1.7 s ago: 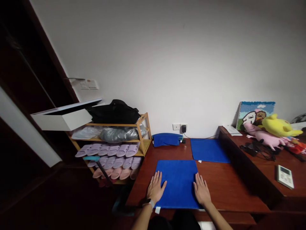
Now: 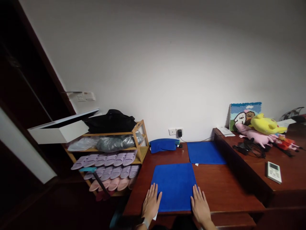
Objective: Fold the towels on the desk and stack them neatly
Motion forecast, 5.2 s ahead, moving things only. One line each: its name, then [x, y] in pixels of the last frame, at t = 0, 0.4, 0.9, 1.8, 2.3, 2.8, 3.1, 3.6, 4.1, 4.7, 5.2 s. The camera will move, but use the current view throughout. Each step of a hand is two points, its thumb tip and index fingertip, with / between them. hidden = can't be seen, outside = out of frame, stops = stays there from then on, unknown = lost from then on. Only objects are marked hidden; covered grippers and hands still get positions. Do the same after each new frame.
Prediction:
left hand: [161, 193]/[157, 184] [184, 194]/[183, 182] [165, 203]/[163, 189] [160, 203]/[158, 189] [181, 187]/[179, 178] [162, 188]/[158, 180] [162, 188]/[158, 179] [186, 182]/[186, 173] [164, 179]/[162, 171] [178, 173]/[178, 165] [183, 171]/[184, 166]
right hand: [191, 197]/[192, 187] [191, 199]/[192, 189] [191, 199]/[193, 189] [190, 187]/[193, 179] [191, 187]/[193, 178] [189, 181]/[191, 174] unknown

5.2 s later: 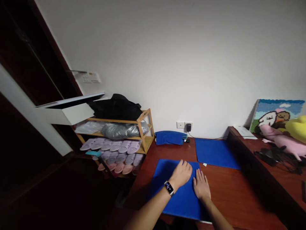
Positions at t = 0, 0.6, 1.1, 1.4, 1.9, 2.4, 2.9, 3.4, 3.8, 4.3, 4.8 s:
left hand: [190, 172]/[192, 166] [193, 170]/[195, 166] [194, 170]/[193, 167] [195, 171]/[194, 170] [196, 172]/[194, 171] [189, 170]/[188, 170] [186, 175]/[186, 166] [188, 174]/[188, 165] [186, 169]/[185, 162] [165, 163]/[164, 155] [170, 181]/[168, 171]
right hand: [194, 178]/[197, 171] [194, 178]/[197, 171] [194, 178]/[197, 170] [194, 178]/[197, 171] [194, 178]/[197, 170] [194, 177]/[197, 170] [194, 172]/[196, 165] [193, 170]/[196, 163] stops

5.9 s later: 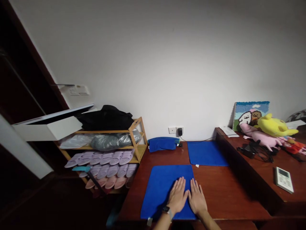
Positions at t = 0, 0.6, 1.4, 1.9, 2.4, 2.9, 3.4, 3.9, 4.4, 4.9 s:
left hand: [184, 192]/[184, 180] [156, 192]/[152, 183] [157, 190]/[153, 180] [180, 173]/[178, 166] [157, 173]/[154, 167] [185, 178]/[184, 168] [160, 184]/[156, 175] [160, 183]/[156, 175] [188, 187]/[187, 177] [158, 192]/[153, 183]
right hand: [189, 192]/[190, 182] [188, 191]/[191, 182] [187, 173]/[189, 166] [187, 173]/[189, 166] [187, 173]/[190, 167] [187, 174]/[189, 167] [187, 173]/[190, 167] [187, 184]/[191, 176] stops

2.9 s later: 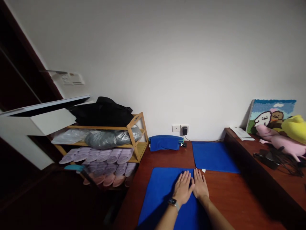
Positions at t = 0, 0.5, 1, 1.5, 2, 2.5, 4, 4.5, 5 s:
left hand: [191, 185]/[190, 173] [162, 189]/[157, 178] [161, 188]/[157, 177] [194, 196]/[192, 183] [159, 198]/[153, 186] [161, 196]/[156, 184] [186, 221]/[186, 201] [164, 220]/[160, 202] [157, 221]/[152, 204]
right hand: [192, 179]/[194, 170] [192, 178]/[195, 170] [193, 192]/[196, 181] [193, 194]/[195, 183] [193, 193]/[196, 182] [193, 207]/[196, 194] [195, 221]/[196, 204] [195, 221]/[197, 204] [195, 202]/[198, 189]

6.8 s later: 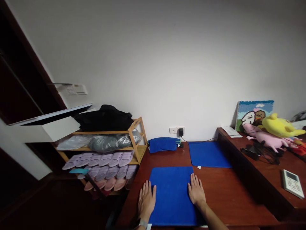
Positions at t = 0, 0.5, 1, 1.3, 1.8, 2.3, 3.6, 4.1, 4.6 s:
blue towel: [172, 194] [172, 194] [172, 194] [172, 194] [172, 194] [172, 194] [172, 194] [172, 194] [164, 198]
blue towel: [208, 155] [208, 155] [208, 155] [208, 155] [208, 155] [208, 155] [208, 160] [210, 168] [210, 168]
left hand: [156, 188]/[151, 181] [179, 185]/[177, 175] [162, 181]/[158, 173] [161, 182]/[158, 173] [184, 179]/[182, 169] [159, 171]/[155, 166] unknown
right hand: [188, 183]/[191, 175] [188, 184]/[191, 176] [187, 178]/[190, 171] [186, 174]/[189, 167] [187, 175]/[189, 168] [187, 174]/[189, 167] [193, 181]/[195, 173] [187, 211]/[185, 200] [198, 220]/[189, 215]

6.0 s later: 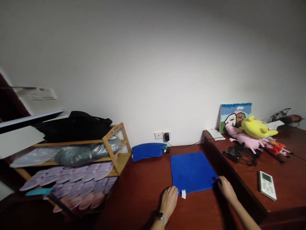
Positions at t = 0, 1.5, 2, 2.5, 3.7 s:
blue towel: [192, 171] [194, 159] stops
blue towel: [148, 151] [148, 151] [148, 151] [148, 153] outside
left hand: [176, 189]/[179, 190] [129, 199]/[129, 194] [129, 200]/[129, 195] [130, 201]/[130, 195] [137, 204]/[141, 194]
right hand: [219, 180]/[215, 179] [190, 168]/[193, 161] [172, 167]/[171, 165] [153, 160]/[154, 158] [144, 182]/[149, 180]

